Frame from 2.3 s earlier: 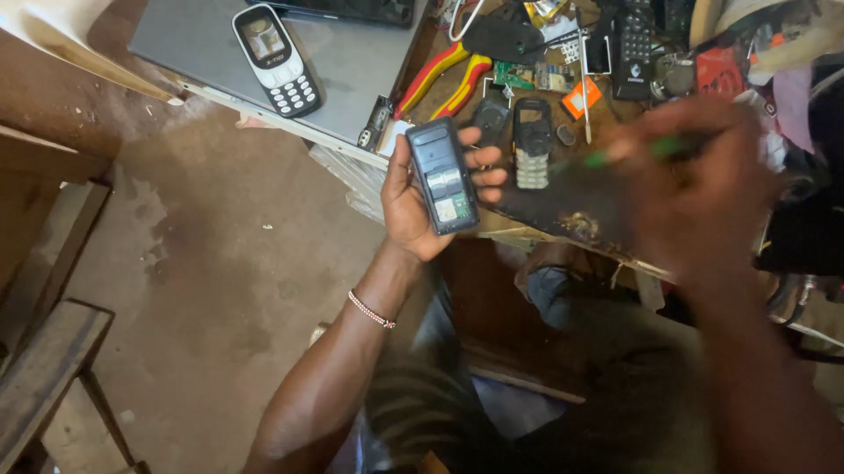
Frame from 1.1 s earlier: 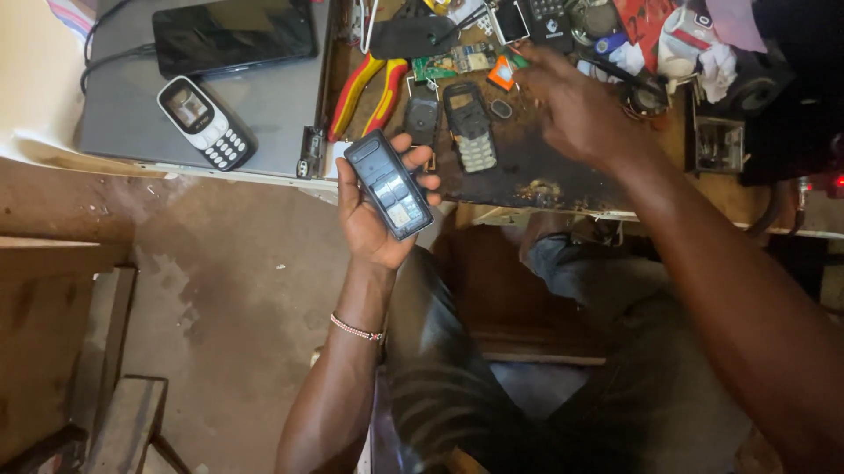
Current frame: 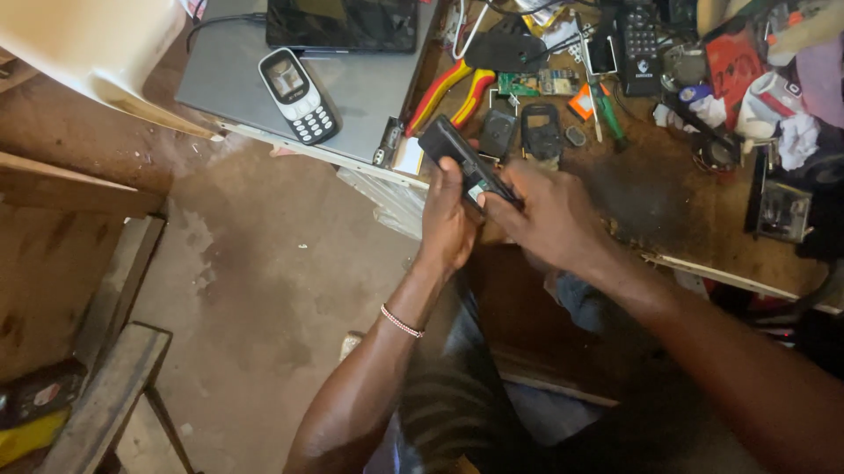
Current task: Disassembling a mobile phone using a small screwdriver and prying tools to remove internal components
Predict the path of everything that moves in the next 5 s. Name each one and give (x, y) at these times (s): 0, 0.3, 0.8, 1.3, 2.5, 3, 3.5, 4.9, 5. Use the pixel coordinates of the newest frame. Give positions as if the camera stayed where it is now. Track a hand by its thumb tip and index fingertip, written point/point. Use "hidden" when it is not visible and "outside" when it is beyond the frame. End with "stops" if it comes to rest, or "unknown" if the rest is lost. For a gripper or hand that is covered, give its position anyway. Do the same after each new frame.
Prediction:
dark feature phone body: (464, 163) (466, 173) (454, 183) (453, 185) (461, 187) (470, 193) (472, 189) (492, 203) (491, 203)
metal prying tool: (589, 82) (589, 82) (589, 82) (589, 82) (589, 82) (593, 86) (617, 81) (622, 137) (619, 138)
left hand: (444, 160)/(464, 143) (461, 159)/(460, 139) (431, 155)/(470, 161) (448, 161)/(475, 163) (456, 165)/(479, 166) (466, 171)/(495, 162) (458, 170)/(501, 151) (487, 173)/(500, 170) (485, 172)/(500, 168)
right hand: (487, 198)/(505, 188) (476, 224)/(499, 211) (465, 244)/(474, 221) (464, 244)/(473, 221) (602, 156)/(601, 139) (595, 146)/(594, 146) (639, 117)/(625, 97) (531, 147)/(519, 150) (527, 149)/(516, 151)

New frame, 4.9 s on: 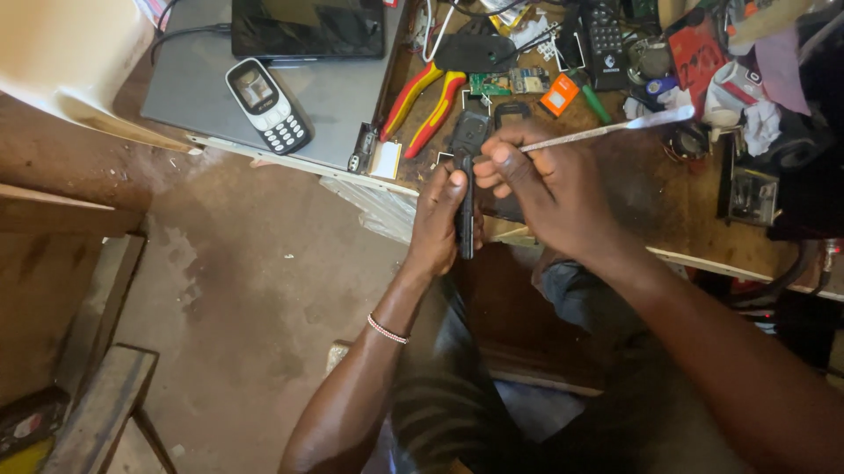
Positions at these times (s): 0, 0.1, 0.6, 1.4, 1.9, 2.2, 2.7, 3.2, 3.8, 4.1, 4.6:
dark feature phone body: (467, 205) (466, 205) (463, 208) (448, 209) (448, 191) (449, 194) (452, 205) (450, 205) (448, 201) stops
metal prying tool: (584, 136) (581, 137) (551, 156) (526, 163) (572, 129) (554, 147) (544, 166) (541, 170) (526, 202) (545, 164) (552, 135)
left hand: (460, 177)/(473, 172) (458, 175)/(473, 170) (443, 177)/(456, 178) (430, 174)/(443, 170) (422, 172)/(447, 164) (406, 160)/(428, 166) (425, 165)/(446, 176) (419, 167)/(435, 180) (425, 160)/(436, 169) (435, 168)/(443, 171) (476, 187)/(455, 167)
right hand: (498, 149)/(487, 152) (493, 151)/(484, 154) (477, 157)/(470, 171) (458, 194)/(453, 205) (497, 145)/(482, 152) (476, 166)/(467, 170) (463, 181)/(454, 189) (464, 186)/(455, 196) (454, 195)/(447, 192) (467, 175)/(458, 179) (482, 160)/(468, 175)

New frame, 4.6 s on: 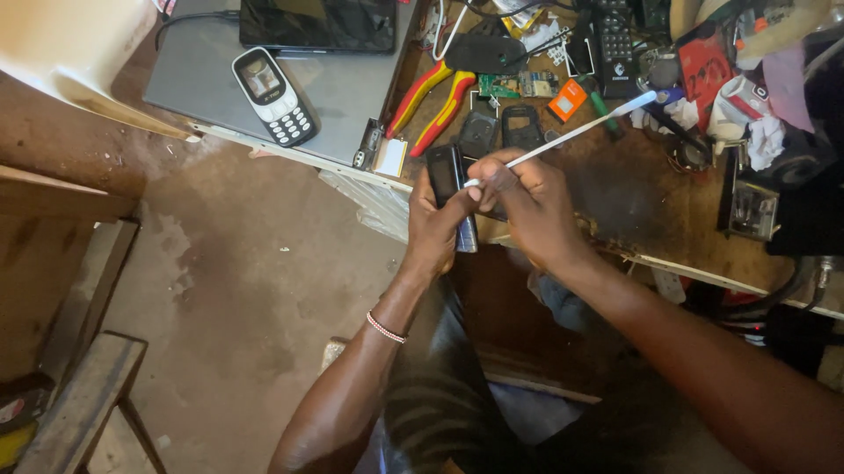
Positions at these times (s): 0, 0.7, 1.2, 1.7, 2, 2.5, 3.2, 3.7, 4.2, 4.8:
dark feature phone body: (455, 198) (456, 199) (460, 202) (464, 204) (466, 206) (434, 187) (384, 172) (384, 171) (387, 172) (377, 173)
phone front cover with keypad: (452, 198) (453, 199) (456, 202) (462, 204) (463, 206) (432, 187) (375, 173) (375, 172) (378, 173) (368, 174)
metal prying tool: (562, 140) (562, 165) (569, 128) (572, 123) (556, 120) (585, 99) (487, 151) (470, 163) (521, 107) (476, 160)
left hand: (480, 188)/(460, 167) (485, 189)/(462, 169) (485, 193)/(467, 167) (483, 200)/(466, 173) (490, 206)/(472, 174) (461, 184)/(442, 150) (383, 169)/(393, 145) (385, 167)/(388, 142) (388, 167)/(391, 142) (375, 173)/(392, 142)
right hand: (490, 161)/(474, 175) (484, 157)/(473, 157) (504, 142)/(487, 147) (504, 142)/(489, 151) (497, 144)/(487, 147) (538, 108)/(511, 131) (491, 176)/(483, 177) (488, 193)/(481, 195) (528, 142)/(516, 137) (491, 182)/(484, 182)

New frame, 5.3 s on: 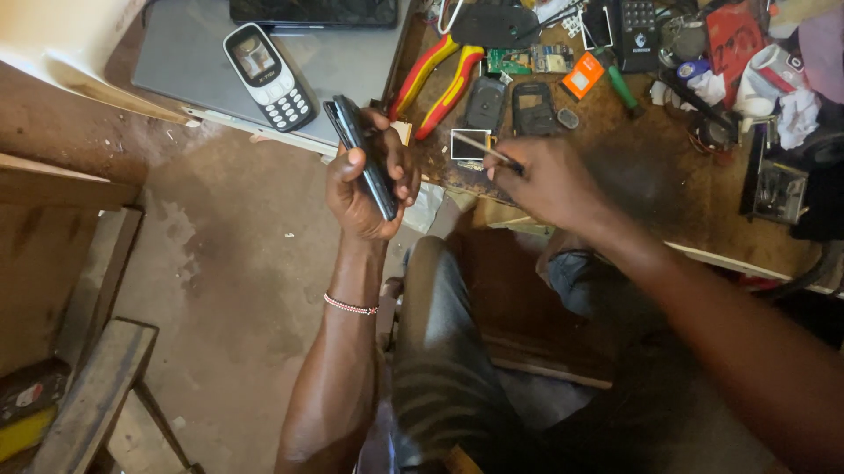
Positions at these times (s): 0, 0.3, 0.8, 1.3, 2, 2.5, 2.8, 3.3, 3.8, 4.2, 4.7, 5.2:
dark feature phone body: (367, 158) (373, 157) (378, 160) (381, 159) (383, 159) (433, 157) (437, 159) (439, 151) (431, 148) (432, 146) (434, 148) (440, 151)
phone front cover with keypad: (357, 159) (364, 159) (369, 161) (372, 161) (374, 161) (426, 161) (433, 161) (434, 156) (426, 153) (427, 152) (429, 153) (435, 156)
metal prying tool: (491, 153) (484, 129) (478, 122) (546, 65) (503, 103) (496, 113) (448, 131) (470, 108) (530, 143) (533, 146) (527, 156) (549, 104)
small LCD screen module: (471, 145) (471, 145) (473, 150) (516, 99) (488, 132) (475, 123) stops
left hand: (362, 157)/(384, 121) (368, 156)/(388, 121) (375, 158)/(392, 124) (377, 152)/(398, 131) (381, 155)/(399, 125) (438, 144)/(429, 132) (444, 138)/(432, 134) (439, 138)/(428, 137) (434, 125)/(420, 123) (435, 129)/(423, 129) (435, 133)/(424, 131) (441, 141)/(434, 133)
right hand: (496, 171)/(490, 168) (499, 153)/(490, 125) (485, 158)/(498, 141) (523, 105)/(540, 107) (510, 135)/(511, 128) (484, 135)/(474, 138) (455, 180)/(457, 167) (470, 146)/(469, 148) (469, 140)/(453, 140) (468, 141)/(452, 142) (466, 145)/(454, 142) (494, 119)/(478, 131)

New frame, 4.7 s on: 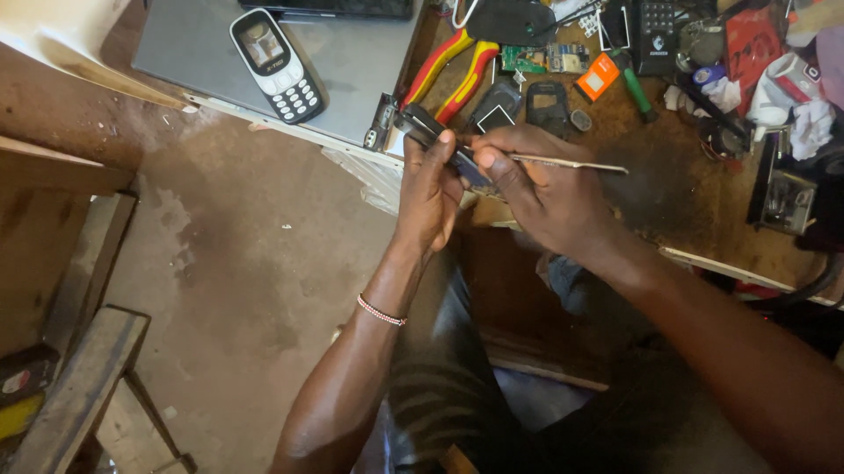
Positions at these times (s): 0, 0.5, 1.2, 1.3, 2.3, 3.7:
phone front cover with keypad: (440, 153) (446, 156) (429, 150) (431, 148) (434, 157) (647, 51)
metal prying tool: (547, 161) (570, 107) (478, 230) (502, 214) hidden (673, 27)
left hand: (448, 132)/(436, 130) (454, 141)/(445, 131) (444, 129)/(428, 125) (444, 125)/(428, 124) (441, 141)/(430, 109) (449, 147)/(441, 113)
right hand: (484, 147)/(471, 143) (513, 121)/(495, 132) (457, 190)/(446, 171) (467, 184)/(455, 168) (516, 122)/(506, 123) (663, 68)/(687, 89)

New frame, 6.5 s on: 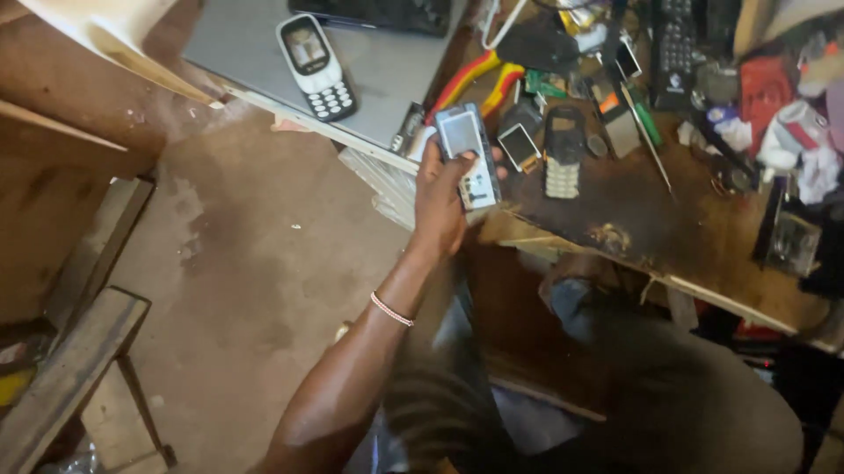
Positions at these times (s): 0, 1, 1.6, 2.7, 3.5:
dark feature phone body: (468, 158) (513, 167) (520, 157) (540, 135) (506, 172)
left hand: (473, 153)/(459, 124) (515, 196)/(514, 138) (455, 148)/(526, 134) (429, 140)/(507, 127) (477, 156)/(527, 145)

